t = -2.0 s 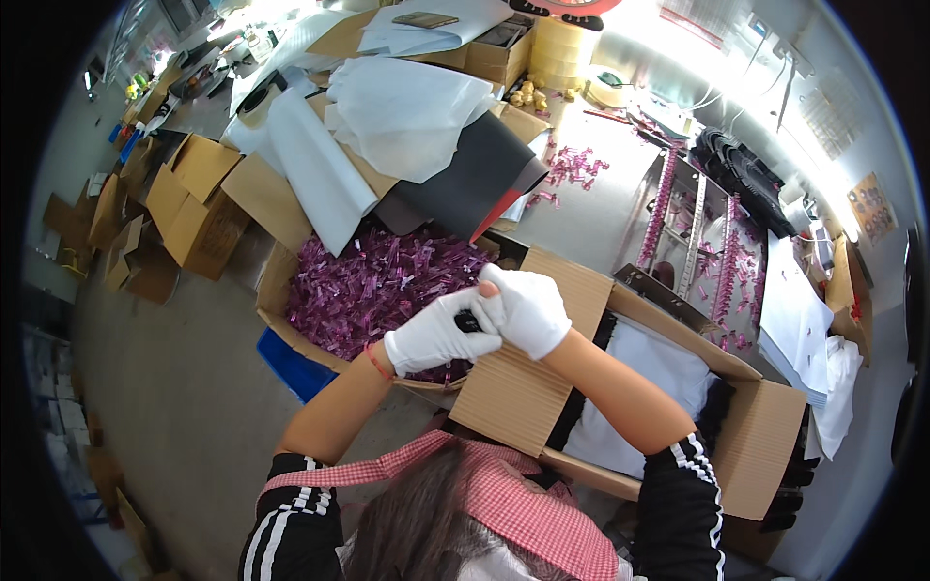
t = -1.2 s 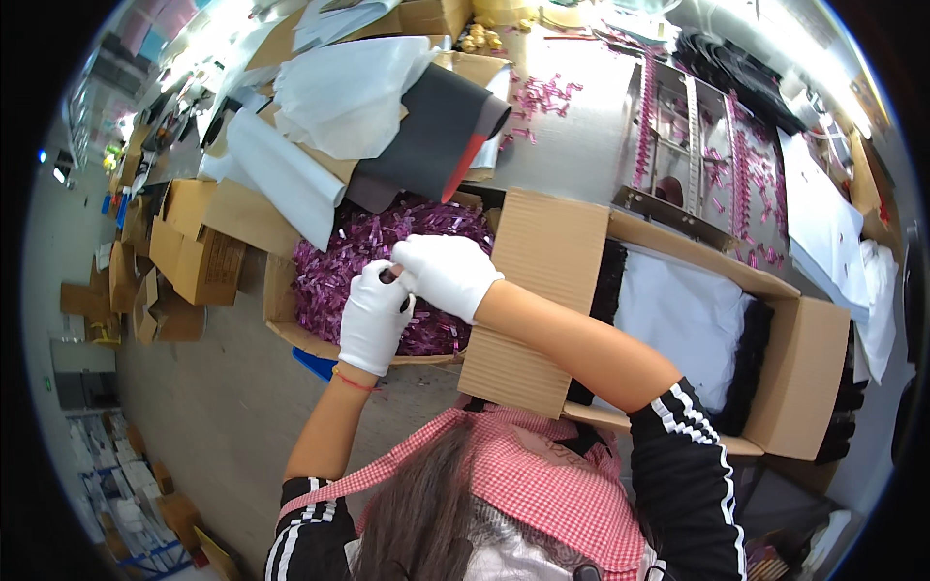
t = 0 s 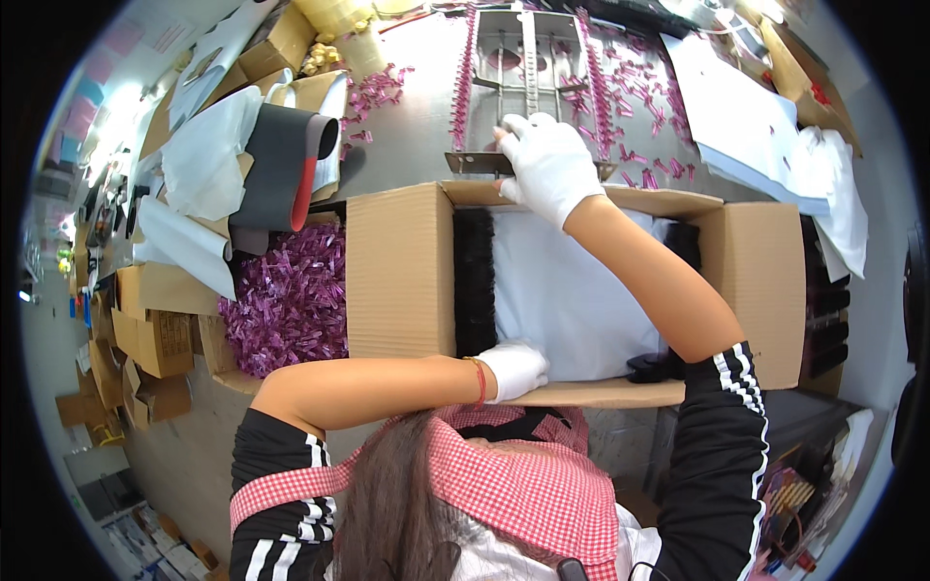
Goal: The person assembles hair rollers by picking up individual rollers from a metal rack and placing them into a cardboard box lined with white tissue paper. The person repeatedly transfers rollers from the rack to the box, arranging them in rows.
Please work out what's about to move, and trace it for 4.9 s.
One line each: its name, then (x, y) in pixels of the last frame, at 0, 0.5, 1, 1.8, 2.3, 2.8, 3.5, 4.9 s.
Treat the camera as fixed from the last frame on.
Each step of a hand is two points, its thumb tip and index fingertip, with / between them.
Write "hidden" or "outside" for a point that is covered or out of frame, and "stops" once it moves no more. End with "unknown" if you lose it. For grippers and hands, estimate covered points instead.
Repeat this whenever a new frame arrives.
metal rack with pink clips: (527, 90) (523, 42) (375, 67) (206, 298) (219, 344) (220, 274) hidden hidden
purple tinted lens: (487, 159) (487, 159) (487, 159) (487, 159) (487, 159) (487, 159) (487, 159) (507, 167)
left hand: (544, 381)/(533, 377) (561, 320)/(563, 304) (326, 131)/(247, 6) (221, 316)/(197, 262) (235, 354)/(207, 295) (223, 332)/(229, 211) (267, 14)/outside (491, 184)/(538, 158)
right hand: (503, 177)/(509, 146) (541, 87)/(558, 71) (733, 67)/(634, 60) (334, 146)/(335, 164) (794, 132)/(790, 136) (860, 273)/(846, 263) unknown

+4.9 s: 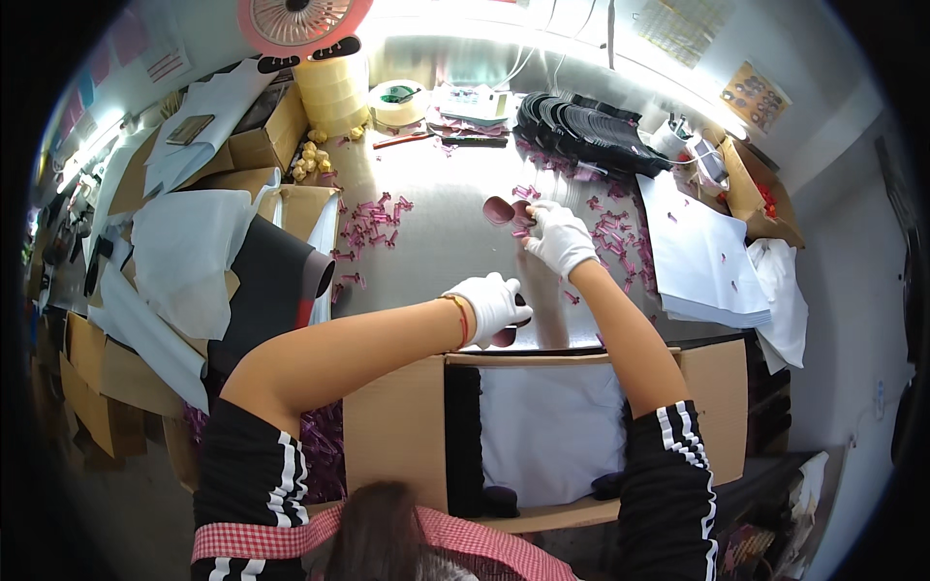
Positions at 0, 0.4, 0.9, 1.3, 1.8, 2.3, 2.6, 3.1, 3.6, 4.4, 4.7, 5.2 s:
purple tinted lens: (503, 336) (522, 308) (482, 269) (459, 286) (428, 309) (431, 267) (407, 265) hidden hidden hidden hidden hidden
purple tinted lens: (519, 309) (519, 309) (519, 309) (519, 309) (524, 293) (445, 268) (419, 267) hidden hidden hidden hidden hidden
purple tinted lens: (523, 214) (519, 213) (536, 253) (498, 272) (429, 309) (434, 267) (410, 266) hidden hidden hidden hidden hidden
purple tinted lens: (498, 211) (498, 211) (498, 211) (498, 211) (498, 211) (493, 210) (471, 199) hidden hidden hidden hidden hidden
left hand: (478, 338)/(521, 313) (494, 329)/(506, 316) (488, 263)/(493, 250) (489, 269)/(520, 279) (438, 272)/(454, 284) (419, 235)/(445, 234) (382, 226)/(424, 239) (486, 349)/(496, 340) (521, 411)/(526, 405) (482, 477)/(491, 462) (526, 437)/(520, 439) (542, 396)/(522, 368)
right hand: (525, 245)/(530, 221) (530, 213)/(530, 210) (554, 249)/(550, 244) (494, 289)/(506, 287) (519, 301)/(533, 281) (487, 222)/(498, 205) (475, 212)/(477, 202) (464, 312)/(479, 300) (514, 365)/(525, 363) (524, 560)/(528, 545) outside outside

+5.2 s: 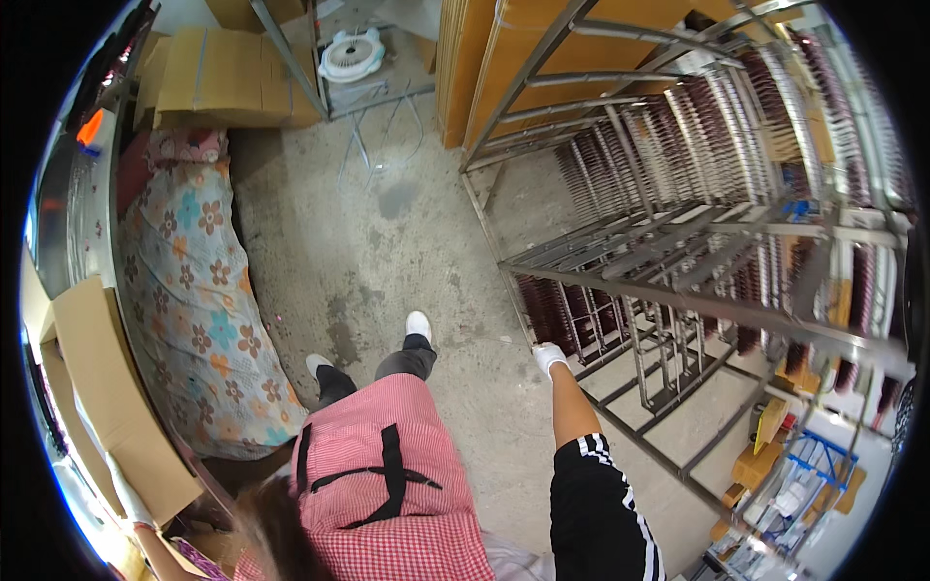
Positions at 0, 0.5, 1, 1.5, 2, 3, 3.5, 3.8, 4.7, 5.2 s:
metal rack holding tinted lenses: (559, 317) (564, 315) (436, 358) hidden hidden (97, 502) (101, 498) (103, 506) (104, 507) (108, 512)
stack of dark lenses: hidden hidden hidden hidden hidden hidden (72, 451) (74, 457) (88, 437) (90, 432)
stack of dark lenses: hidden hidden hidden hidden hidden (122, 541) (128, 541) (131, 544) (134, 546) (138, 550)
left hand: (111, 455)/(122, 448) (110, 468)/(109, 463) (142, 470)/(134, 463) unknown
right hand: (534, 345)/(540, 348) (558, 321)/(565, 323) (486, 367)/(484, 364) unknown

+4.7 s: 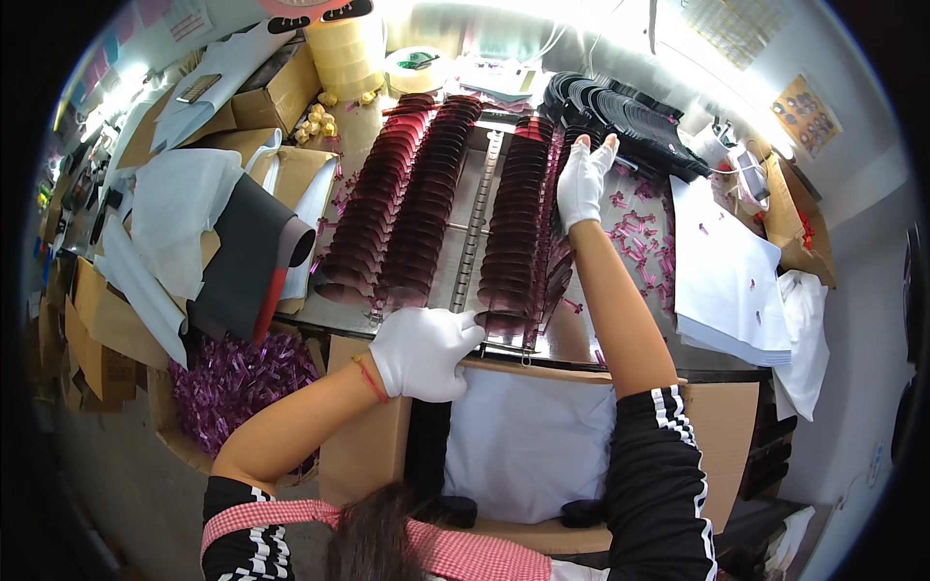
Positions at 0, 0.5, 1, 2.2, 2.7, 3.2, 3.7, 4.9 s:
stack of dark lenses: (558, 240) (554, 228) (548, 219) (565, 216) (562, 238) (560, 293) (605, 392) (580, 504)
stack of dark lenses: (429, 200) (414, 205) (413, 201) (406, 215) stops
stack of dark lenses: (373, 196) (360, 205) (356, 203) (354, 214) stops
left hand: (453, 365)/(461, 343) (458, 366)/(464, 344) (472, 345)/(464, 331) (539, 323)/(507, 246) (542, 326)/(504, 242) (544, 324)/(497, 236) (541, 322)/(499, 242) (565, 516)/(568, 502)
right hand: (575, 138)/(611, 136) (539, 103)/(561, 97) (529, 105)/(522, 97) (553, 154)/(551, 155) (544, 196)/(544, 192) (535, 291)/(535, 267) (597, 399)/(593, 377) (583, 510)/(571, 483)

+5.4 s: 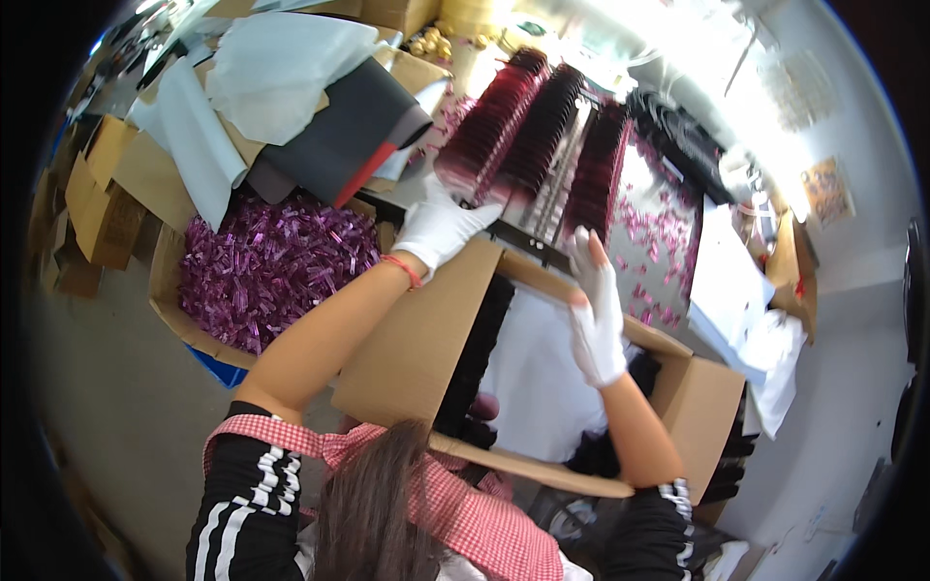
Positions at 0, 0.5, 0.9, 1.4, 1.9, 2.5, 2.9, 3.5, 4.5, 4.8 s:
metal rack holding tinted lenses: (552, 163) (566, 155) (575, 165) (559, 166) (551, 159) (562, 161) (555, 166) (558, 164) (565, 142) (555, 170)
stack of dark lenses: (541, 134) (557, 131) (569, 120) (571, 171) (568, 164) (563, 154) (552, 143) (542, 159) (530, 208) (576, 282)
left hand: (488, 208)/(439, 179) (525, 218)/(501, 223) (528, 224)/(509, 224) (535, 228)/(506, 228) (533, 227)/(506, 226) (530, 222)/(506, 221) (529, 216)/(501, 225) (528, 209)/(498, 225) (533, 214)/(499, 221) (516, 212)/(488, 218)
right hand: (564, 291)/(588, 238) (587, 145)/(595, 135) (590, 106)/(607, 104) (584, 63)/(598, 57) (556, 60)/(553, 52) (570, 91)/(564, 80) (545, 98)/(540, 98) (528, 132)/(530, 129) (529, 209)/(523, 183) (568, 296)/(565, 268)

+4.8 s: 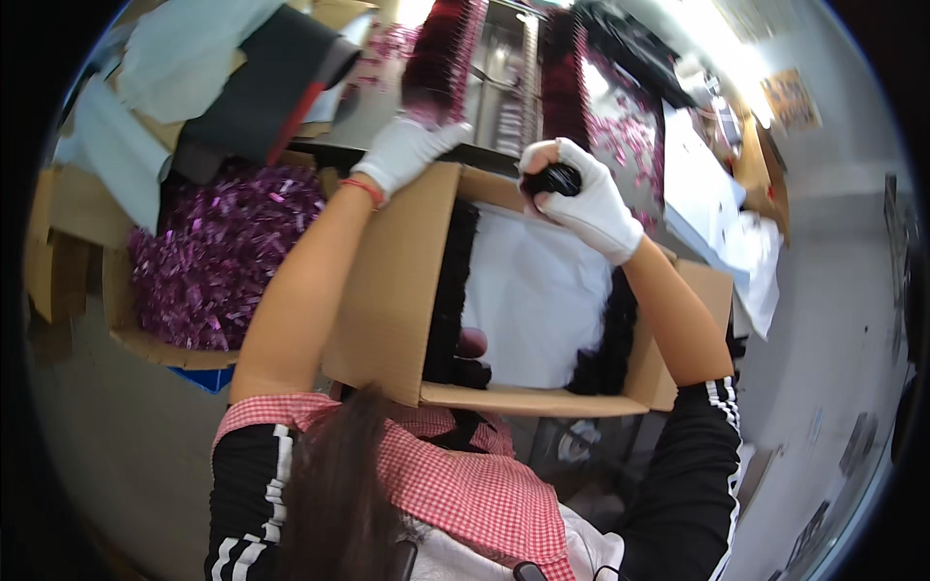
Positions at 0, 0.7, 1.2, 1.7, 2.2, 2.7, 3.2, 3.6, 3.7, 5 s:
metal rack holding tinted lenses: (501, 80) (501, 80) (501, 80) (522, 81) (553, 89) (561, 92) (576, 101) (573, 95) (576, 96) (606, 123)
stack of dark lenses: (549, 186) (584, 359) hidden hidden hidden hidden hidden hidden hidden hidden
stack of dark lenses: (436, 58) (436, 58) (436, 58) (463, 28) (499, 90) (487, 100) (506, 101) (504, 81) (512, 76) (532, 177)
left hand: (465, 129)/(434, 143) (340, 67)/(360, 62) (392, 38)/(396, 35) (486, 47)/(429, 26) (509, 25)/outside outside (549, 13)/(539, 12) outside/(528, 7) outside/(532, 16) (542, 208)/(545, 186)
right hand: (540, 207)/(532, 176) (571, 354)/(573, 349) (468, 152)/(511, 107) (469, 149)/(483, 134) (514, 158)/(517, 136) (517, 168)/(525, 140) (524, 170)/(534, 151) (523, 187)/(553, 127) (521, 189)/(556, 121) (553, 197)/(587, 165)

